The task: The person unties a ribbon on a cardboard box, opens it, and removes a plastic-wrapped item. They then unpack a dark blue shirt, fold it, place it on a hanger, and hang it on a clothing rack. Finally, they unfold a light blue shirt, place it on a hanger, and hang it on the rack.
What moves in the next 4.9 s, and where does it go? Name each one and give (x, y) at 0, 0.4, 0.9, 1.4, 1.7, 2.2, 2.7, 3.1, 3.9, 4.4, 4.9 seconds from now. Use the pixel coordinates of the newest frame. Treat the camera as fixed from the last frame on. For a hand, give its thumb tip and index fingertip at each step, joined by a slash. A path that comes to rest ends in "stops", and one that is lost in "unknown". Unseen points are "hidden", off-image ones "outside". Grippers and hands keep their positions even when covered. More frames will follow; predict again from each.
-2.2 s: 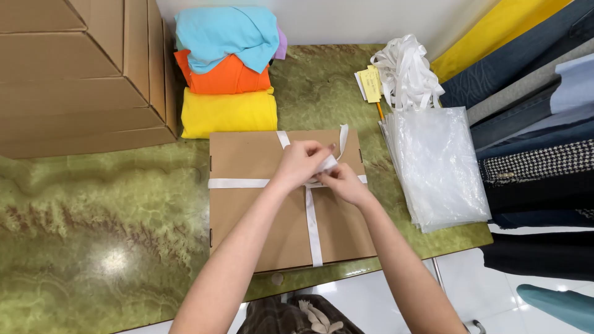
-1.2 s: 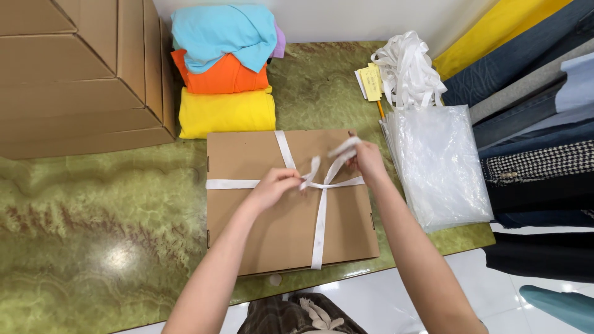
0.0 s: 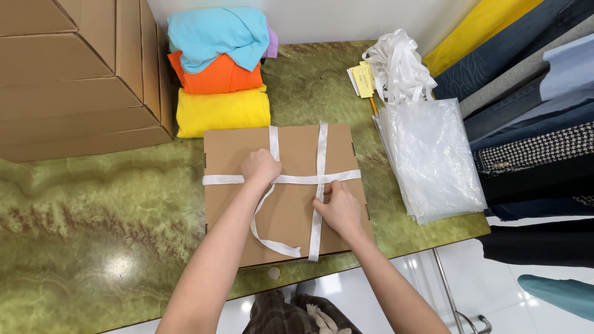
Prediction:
white ribbon: (295, 179) (294, 179) (293, 177) (294, 178) (296, 177) (287, 179) (257, 174) (249, 149) (225, 122) (243, 127) (246, 86)
left hand: (279, 165)/(268, 165) (282, 168)/(272, 167) (286, 139)/(287, 141) (303, 55)/(290, 42) (290, 171)/(277, 158) (278, 184)/(268, 185) (227, 185)/(222, 190) (226, 146)/(224, 156) (190, 102)/(192, 125) (189, 170)/(183, 191) (143, 107)/(145, 135)
right hand: (315, 200)/(327, 197) (317, 201)/(318, 198) (361, 203)/(354, 191) (405, 212)/(397, 213) (420, 210)/(420, 214) (310, 192)/(308, 169) (286, 169)/(289, 176) (273, 155)/(277, 162) (259, 142)/(265, 156) (291, 73)/(302, 92) (353, 36)/(356, 57)

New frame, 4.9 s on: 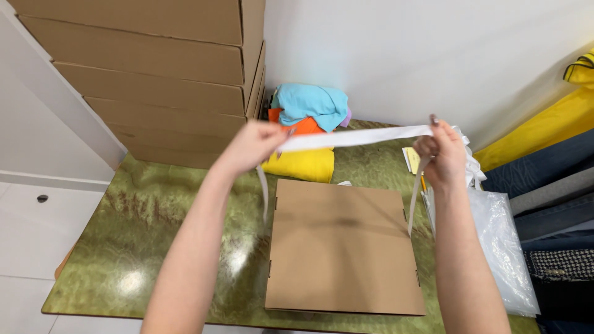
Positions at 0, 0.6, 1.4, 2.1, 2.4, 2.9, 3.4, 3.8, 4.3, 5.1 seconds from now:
white ribbon: (353, 138) (359, 87) (370, 126) (429, 97) (472, 103) (545, 170) (438, 231) (438, 200) (477, 199) outside
left hand: (288, 136)/(282, 153) (257, 29)/(260, 63) (343, 133)/(330, 150) (330, 132)/(331, 134) (423, 187)/(407, 141) (417, 201)/(407, 206) (399, 189)/(389, 198) (437, 194)/(435, 200) (426, 212)/(423, 181) (458, 235)/(449, 237)
right hand: (433, 122)/(434, 136) (468, 118)/(465, 133) (393, 114)/(404, 132) (502, 52)/(500, 93) (536, 20)/(532, 70) outside (508, 255)/(513, 261) (397, 220)/(404, 201) (465, 181)/(470, 205) outside

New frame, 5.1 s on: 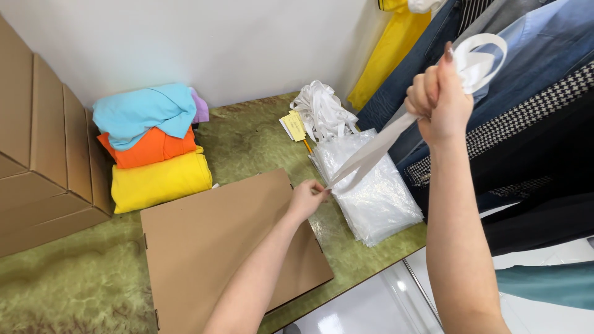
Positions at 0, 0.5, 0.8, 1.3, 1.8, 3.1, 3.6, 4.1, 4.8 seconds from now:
white ribbon: (436, 97) (415, 164) (353, 148) (368, 132) (461, 109) (353, 138) (297, 231) (291, 246) (294, 198)
left hand: (330, 190)/(324, 196) (326, 152)/(327, 169) (351, 122)/(351, 142) (322, 160)/(312, 127) (318, 171)/(324, 184) (339, 203)/(337, 186) (302, 195)/(306, 184) (306, 233)/(315, 219) (301, 207)/(294, 204)
right hand: (447, 52)/(438, 101) (414, 127)/(395, 139) (328, 177)/(341, 176) (352, 113)/(351, 151) (478, 57)/(456, 99) (323, 125)/(330, 158) (294, 206)/(292, 214) (305, 214)/(293, 213) (296, 189)/(300, 190)

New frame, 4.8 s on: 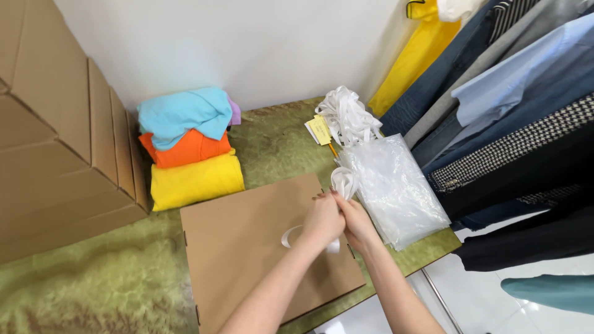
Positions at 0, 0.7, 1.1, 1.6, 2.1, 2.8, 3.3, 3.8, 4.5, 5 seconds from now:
white ribbon: (338, 199) (383, 86) (349, 100) (351, 99) hidden hidden hidden hidden hidden hidden
brown cardboard box with hinged lid: (267, 258) (267, 258) (267, 258) (267, 258) (266, 259) (276, 251) (316, 214) (244, 261) (240, 264) (233, 267)
left hand: (343, 208)/(334, 205) (309, 174)/(300, 168) (308, 173)/(295, 163) (309, 173)/(298, 166) (229, 232)/(199, 231) outside (249, 331)/(245, 331) outside outside outside
right hand: (344, 190)/(344, 191) (376, 94)/(378, 101) (339, 105)/(349, 97) (343, 104)/(356, 90) (340, 184)/(342, 168) (353, 301)/(352, 289) (394, 238)/(404, 230) outside (319, 256)/(329, 243) (310, 301)/(312, 290)

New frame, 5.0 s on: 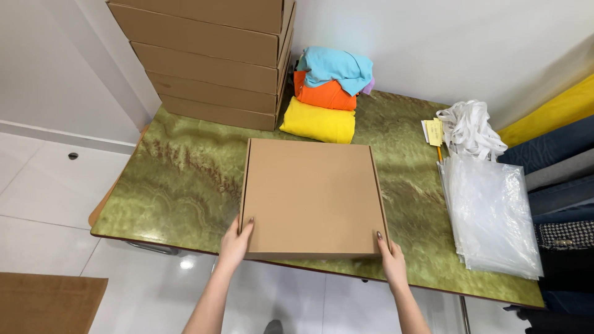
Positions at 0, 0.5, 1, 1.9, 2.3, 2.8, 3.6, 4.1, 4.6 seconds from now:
brown cardboard box with hinged lid: (313, 198) (290, 200) (233, 192) (191, 183) (186, 187) (162, 190) (203, 137) stops
dark blue shirt in clear plastic bag: hidden hidden hidden hidden hidden hidden (164, 170) (164, 170) (198, 173)
left hand: (251, 219)/(241, 213) (216, 234)/(212, 235) (150, 233)/(141, 247) (82, 212)/(88, 233) (67, 215)/(74, 232) outside/(7, 194) (146, 229)/(141, 241) (133, 214)/(133, 209) (167, 162)/(158, 166)
right hand: (381, 236)/(379, 237) (344, 257)/(347, 248) (285, 248)/(293, 231) (214, 232)/(231, 223) (201, 236)/(218, 228) (179, 218)/(215, 205) (203, 62)/(231, 19) (210, 129)/(211, 113) (223, 175)/(256, 168)

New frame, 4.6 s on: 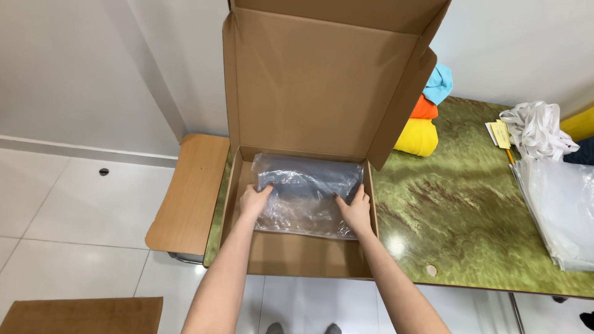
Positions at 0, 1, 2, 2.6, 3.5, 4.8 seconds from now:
brown cardboard box with hinged lid: (308, 162) (308, 162) (308, 162) (308, 162) (308, 162) (316, 196)
dark blue shirt in clear plastic bag: (307, 195) (299, 210) (475, 217) (489, 195) (478, 200) (478, 200)
left hand: (275, 185)/(256, 189) (270, 197)/(252, 199) (453, 195)/(447, 193) (474, 186)/(464, 163) (322, 162)/(315, 142) (240, 197)/(237, 196)
right hand: (335, 196)/(362, 185) (327, 187)/(339, 191) (522, 214)/(524, 211) (503, 194)/(518, 180) (413, 137)/(430, 114) (399, 197)/(407, 183)

